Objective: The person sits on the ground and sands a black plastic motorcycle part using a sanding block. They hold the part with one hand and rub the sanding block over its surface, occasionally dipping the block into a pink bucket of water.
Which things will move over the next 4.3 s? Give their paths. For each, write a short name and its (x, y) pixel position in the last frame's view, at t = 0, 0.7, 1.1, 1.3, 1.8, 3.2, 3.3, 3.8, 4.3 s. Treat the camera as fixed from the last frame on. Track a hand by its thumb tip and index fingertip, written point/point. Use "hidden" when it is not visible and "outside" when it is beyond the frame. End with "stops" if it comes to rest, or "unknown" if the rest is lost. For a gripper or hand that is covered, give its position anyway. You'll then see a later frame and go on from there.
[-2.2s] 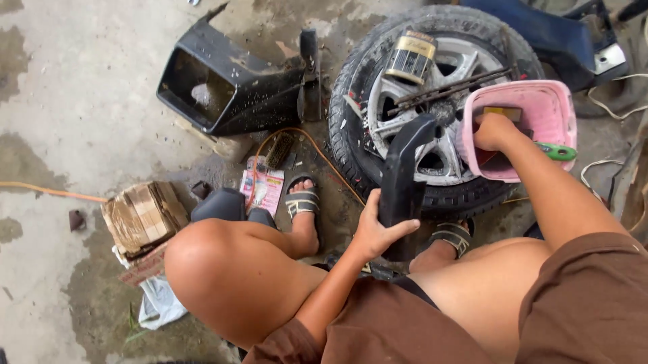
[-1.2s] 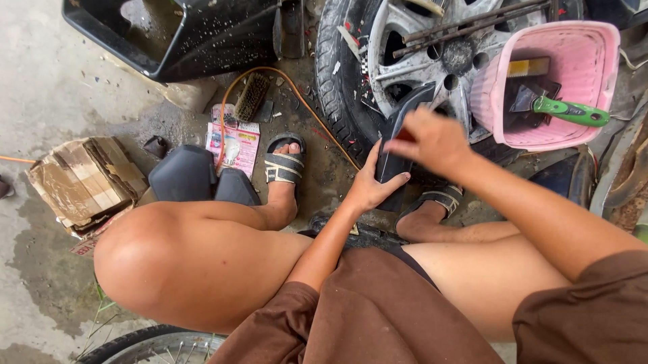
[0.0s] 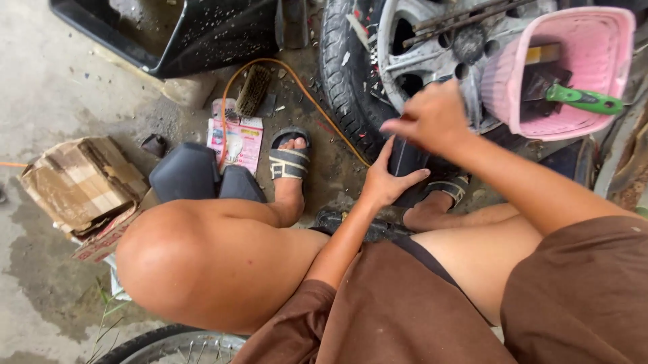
long black plastic motorcycle cover: (411, 142) (419, 134) (419, 132) (420, 134) (419, 132) (424, 132) (421, 132) (406, 124) (406, 121)
red-brown sandpaper piece: (413, 119) (442, 101) (442, 97) (438, 100) (443, 93) (445, 115) (444, 112) (408, 150) hidden
left hand: (426, 171)/(397, 135) (428, 170)/(397, 132) (429, 170)/(399, 133) (429, 170)/(398, 132) (428, 170)/(397, 131) (433, 188)/(403, 129) (420, 175)/(399, 127) (359, 135)/(391, 123) (365, 137)/(396, 122)
right hand: (381, 130)/(414, 123) (408, 86)/(439, 105) (411, 73)/(447, 92) (407, 79)/(441, 97) (419, 70)/(443, 87) (416, 98)/(454, 108) (416, 87)/(453, 107) (383, 149)/(391, 102) (402, 121)/(403, 82)

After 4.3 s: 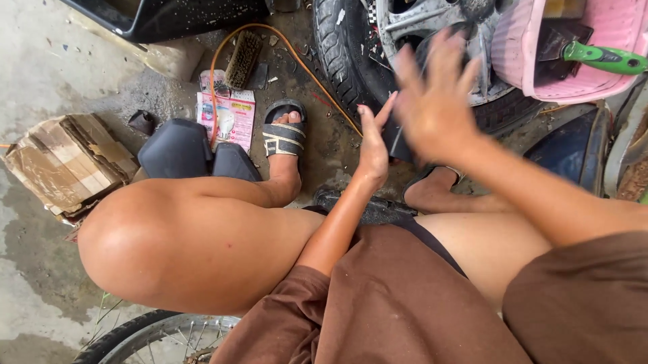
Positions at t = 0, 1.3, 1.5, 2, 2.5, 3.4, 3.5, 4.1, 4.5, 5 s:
long black plastic motorcycle cover: (407, 91) (415, 69) (401, 69) (399, 82) (374, 62) (390, 78) (372, 65) (373, 62) (395, 75) (430, 100)
red-brown sandpaper piece: hidden (412, 97) (400, 108) hidden hidden (403, 88) (385, 125) hidden hidden hidden
left hand: (362, 109)/(396, 93) (390, 106)/(392, 84) (396, 109)/(378, 80) (397, 120)/(380, 90) (372, 106)/(354, 77) (386, 111)/(370, 81) (371, 104)/(356, 76) (372, 108)/(356, 81) (385, 111)/(373, 81) (410, 132)/(404, 99)
right hand: (402, 90)/(403, 45) (406, 95)/(411, 52) (392, 114)/(408, 62) (415, 73)/(440, 41) (396, 103)/(411, 64) (399, 85)/(426, 39) (389, 119)/(406, 69) (378, 107)/(402, 61) (412, 83)/(428, 38) unknown

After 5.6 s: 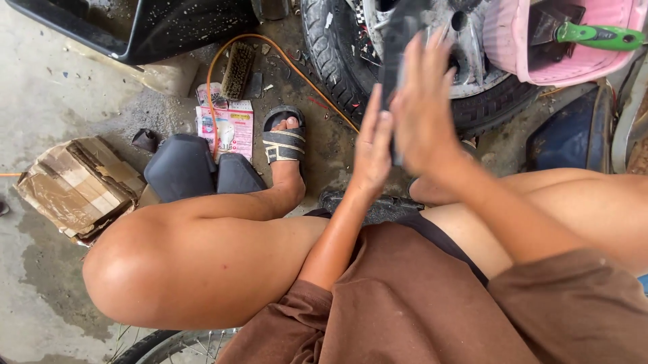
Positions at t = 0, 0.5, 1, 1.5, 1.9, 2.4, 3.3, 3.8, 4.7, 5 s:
long black plastic motorcycle cover: (397, 76) (391, 76) (399, 59) (388, 63) (388, 68) (418, 100) (406, 80) (380, 71) (400, 58) (398, 50)
red-brown sandpaper piece: (399, 101) (394, 109) (395, 126) (386, 141) (387, 140) (413, 101) (426, 152) (433, 181) (527, 1) (521, 5)
left hand: (387, 117)/(380, 89) (385, 125)/(386, 95) (386, 115)/(379, 86) (376, 113)/(371, 85) (376, 114)/(371, 89) (395, 123)/(394, 95) (373, 109)/(387, 82) (358, 102)/(359, 75) (396, 96)/(383, 75) (397, 88)/(385, 69)
right hand: (399, 85)/(423, 29) (392, 96)/(410, 41) (400, 121)/(418, 57) (383, 132)/(394, 74) (388, 132)/(399, 72) (409, 86)/(424, 34) (432, 106)/(420, 57) (407, 195)/(384, 143) (519, 18)/(517, 7) (514, 31)/(515, 5)

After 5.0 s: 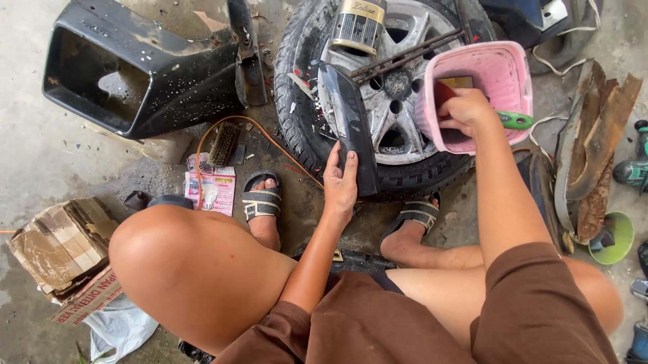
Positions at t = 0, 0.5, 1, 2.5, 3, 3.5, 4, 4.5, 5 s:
long black plastic motorcycle cover: (349, 126) (357, 126) (367, 121) (351, 130) (355, 127) (351, 131) (366, 135) (359, 133) (356, 129)
red-brown sandpaper piece: (444, 95) (439, 99) (453, 107) (454, 115) (392, 150) (412, 123) (444, 115) (455, 110) (383, 154)
left hand: (350, 154)/(342, 140) (354, 153)/(350, 140) (353, 150)/(354, 139) (353, 144)/(344, 134) (354, 143)/(349, 136) (336, 143)/(332, 135) (380, 171)/(351, 132) (365, 158)/(355, 135) (364, 151)/(341, 132)
right hand: (441, 113)/(442, 95) (437, 109)/(433, 100) (447, 106)/(442, 97) (446, 115)/(445, 102) (389, 150)/(378, 140) (420, 123)/(404, 114) (441, 123)/(442, 117) (453, 115)/(450, 106) (386, 149)/(376, 145)

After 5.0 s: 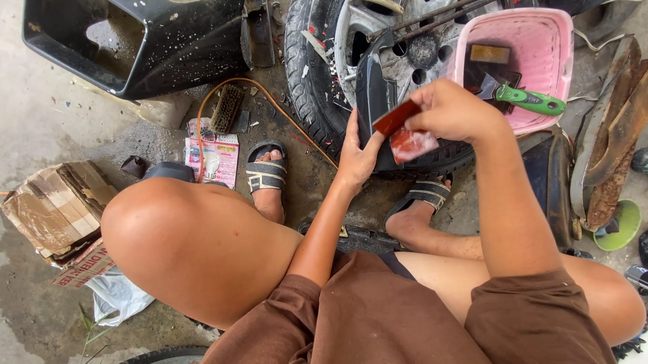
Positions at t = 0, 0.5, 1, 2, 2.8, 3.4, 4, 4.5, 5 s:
long black plastic motorcycle cover: (375, 101) (379, 110) (395, 93) (403, 97) (403, 93) (395, 99) (387, 115) (367, 109) (324, 98)
red-brown sandpaper piece: (405, 131) (482, 48) (480, 86) (444, 56) (476, 96) (489, 81) (411, 95) (419, 66) (397, 47)
left hand: (383, 127)/(357, 104) (390, 141)/(359, 105) (395, 153)/(368, 101) (378, 160)/(384, 111) (382, 159)/(377, 109) (383, 159)/(373, 108) (391, 158)/(373, 103) (366, 135)/(384, 119) (331, 120)/(333, 114)
right hand: (409, 127)/(398, 121) (491, 53)/(474, 33) (471, 87)/(477, 69) (459, 41)/(438, 33) (482, 99)/(471, 96) (487, 79)/(484, 70) (412, 91)/(400, 86) (421, 63)/(413, 49) (399, 41)/(388, 26)

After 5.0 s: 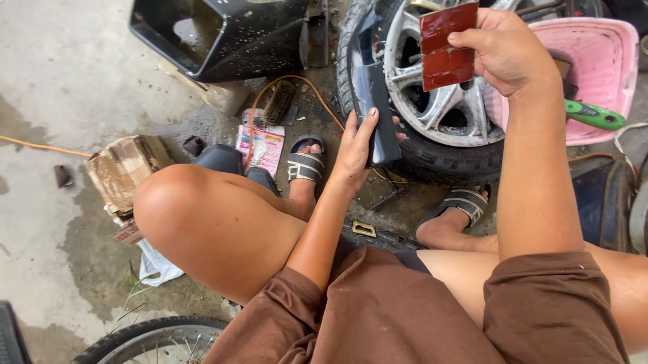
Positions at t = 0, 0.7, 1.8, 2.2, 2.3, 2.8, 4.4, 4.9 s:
long black plastic motorcycle cover: (371, 93) (66, 138) (239, 182) (244, 174) stops
red-brown sandpaper piece: (448, 47) (389, 26) (435, 32) (443, 28) (460, 25) (541, 29) hidden hidden
long black plastic motorcycle cover: (315, 30) (315, 30) (315, 30) (315, 30) (315, 30) (316, 15) (409, 57) (423, 140)
left hand: (375, 111)/(377, 108) (99, 114)/(56, 102) (248, 211)/(225, 192) (308, 120)/(301, 107) (320, 96)/(316, 83) (329, 58)/(315, 37) (338, 28)/(336, 31) (361, 173)/(358, 158)
right hand: (450, 40)/(440, 26) (389, 6)/outside (433, 20)/(427, 7) (442, 19)/(436, 4) (460, 13)/(453, 0) (546, 18)/(539, 6) unknown

